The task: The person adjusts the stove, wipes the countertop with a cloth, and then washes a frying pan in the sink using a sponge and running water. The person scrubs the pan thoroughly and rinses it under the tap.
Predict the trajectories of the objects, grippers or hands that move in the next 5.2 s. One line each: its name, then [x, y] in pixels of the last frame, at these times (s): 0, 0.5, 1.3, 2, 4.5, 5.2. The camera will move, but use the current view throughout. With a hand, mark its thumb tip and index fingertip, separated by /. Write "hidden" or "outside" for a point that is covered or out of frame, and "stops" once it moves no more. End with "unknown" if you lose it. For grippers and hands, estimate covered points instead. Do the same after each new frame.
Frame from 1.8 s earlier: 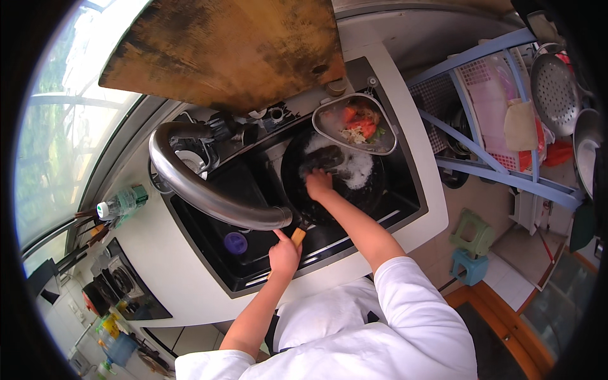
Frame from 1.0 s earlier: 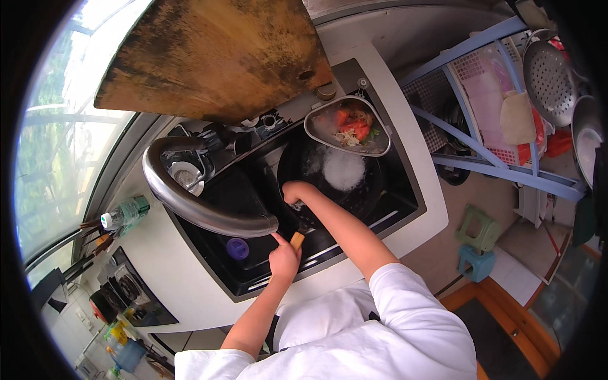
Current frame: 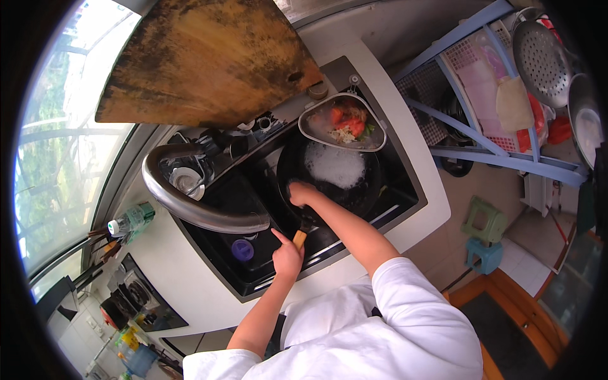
dark scouring sponge: [292, 189] [319, 205] [348, 206] [374, 174] [356, 192] [329, 163]
left hand: [302, 246]/[271, 228] [302, 247]/[271, 230] [302, 247]/[272, 229] [304, 250]/[283, 240] stops
right hand: [297, 195]/[297, 192] [325, 212]/[322, 208] [350, 214]/[348, 211] [355, 183]/[358, 178] [341, 197]/[340, 189] [321, 185]/[324, 168]

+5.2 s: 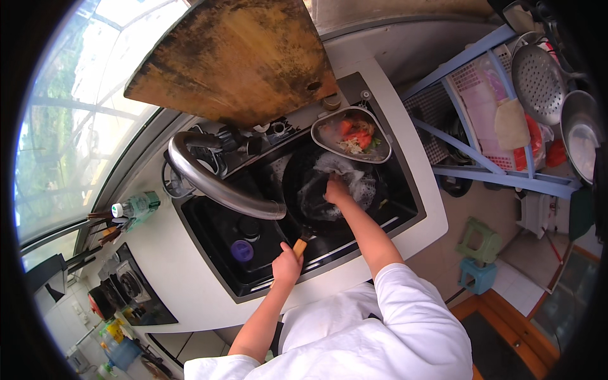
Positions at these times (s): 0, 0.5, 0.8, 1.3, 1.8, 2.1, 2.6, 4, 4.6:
black frying pan with wooden handle: [331, 186] [331, 188] [330, 187] [330, 187] [331, 188] [331, 189] [331, 188] [309, 253] [300, 246]
dark scouring sponge: [331, 175] [327, 186] [333, 180] [319, 187] [294, 183] hidden hidden [286, 299] [286, 299]
curved steel faucet: [199, 179] [199, 179] [199, 179] [199, 179] [199, 179] [199, 179] [199, 179] [229, 144] [233, 129]
left hand: [301, 254]/[284, 246] [302, 256]/[284, 248] [301, 256]/[285, 248] [300, 255]/[283, 247] [301, 257]/[283, 248] [302, 256]/[284, 248] [301, 255]/[283, 247] [292, 334]/[291, 313] [292, 328]/[290, 310]
right hand: [322, 195]/[326, 179] [328, 206]/[324, 188] [332, 200]/[326, 181] [318, 210]/[307, 192] [295, 185]/[291, 178] [357, 169]/[357, 161] [326, 159]/[323, 151] [295, 179]/[284, 154] [292, 157]/[285, 146]

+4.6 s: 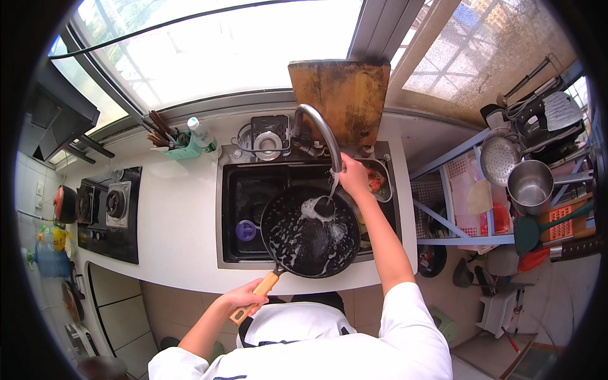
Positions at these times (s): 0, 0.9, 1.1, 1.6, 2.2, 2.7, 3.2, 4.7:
dark scouring sponge: [323, 207] [321, 229] [319, 223] [317, 218] [311, 218] [319, 208] [306, 222] [281, 195]
right hand: [337, 167]/[336, 158] [318, 238]/[320, 232] [318, 234]/[320, 228] [317, 225]/[316, 227] [312, 221]/[312, 222] [316, 215]/[316, 217] [309, 224]/[307, 225] [286, 199]/[286, 192]

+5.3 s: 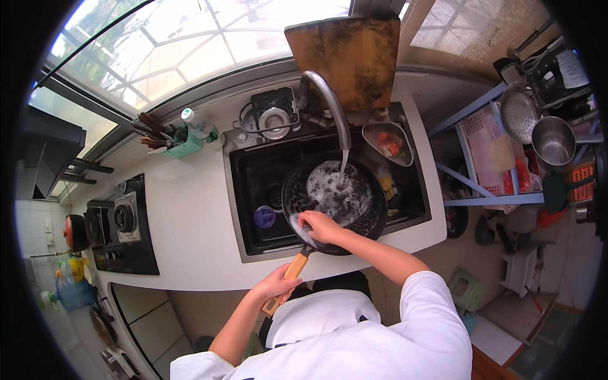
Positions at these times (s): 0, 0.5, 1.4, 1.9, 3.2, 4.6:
dark scouring sponge: [300, 223] [363, 180] [363, 202] [311, 162] [341, 228] [367, 188]
right hand: [311, 231]/[303, 225] [363, 185]/[362, 180] [364, 209]/[363, 207] [314, 166]/[313, 160] [350, 237]/[341, 232] [362, 194]/[362, 190]

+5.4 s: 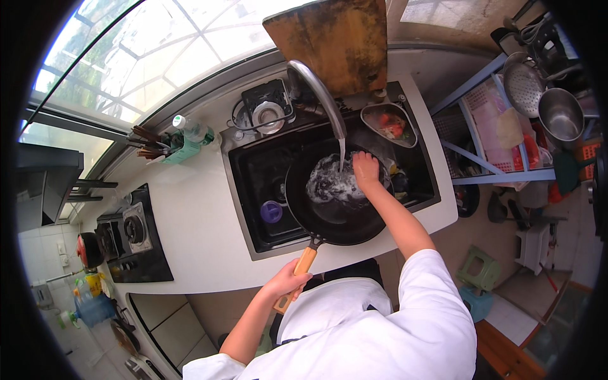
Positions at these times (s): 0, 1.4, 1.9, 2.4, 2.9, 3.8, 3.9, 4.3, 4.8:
black frying pan with wooden handle: [338, 194] [343, 192] [344, 193] [363, 188] [349, 195] [341, 200] stops
dark scouring sponge: [359, 158] [334, 164] [309, 204] [353, 210] [333, 167] [349, 204] [350, 187] [354, 189] [350, 181]
left hand: [311, 276]/[309, 269] [311, 276]/[309, 269] [316, 275]/[312, 270] [338, 232]/[341, 235] [318, 278]/[318, 269] [307, 288]/[308, 278] stops
right hand: [357, 163]/[357, 160] [334, 172]/[333, 170] [312, 208]/[310, 206] [356, 218]/[348, 218] [337, 167]/[336, 163] [351, 204]/[349, 203] [351, 190]/[350, 189] [357, 193]/[355, 191] [351, 185]/[351, 184]

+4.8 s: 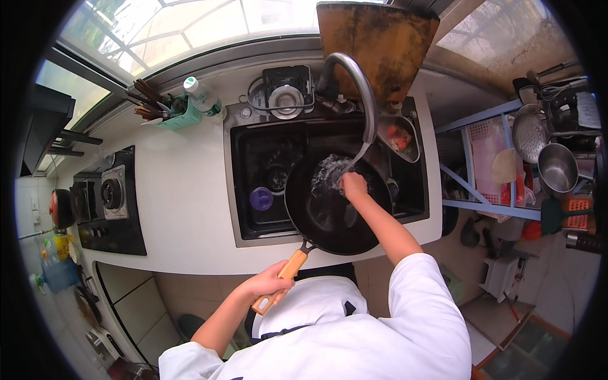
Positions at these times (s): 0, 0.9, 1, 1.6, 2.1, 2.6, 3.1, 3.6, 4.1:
dark scouring sponge: [343, 182] [342, 195] [334, 225] [367, 178] [297, 161] [345, 231] [350, 155] [287, 209] [373, 190]
right hand: [344, 186]/[343, 186] [343, 201]/[344, 200] [339, 231]/[336, 230] [366, 187]/[367, 183] [302, 166]/[300, 164] [355, 242]/[351, 238] [347, 162]/[346, 161] [295, 217]/[290, 213] [368, 199]/[369, 196]

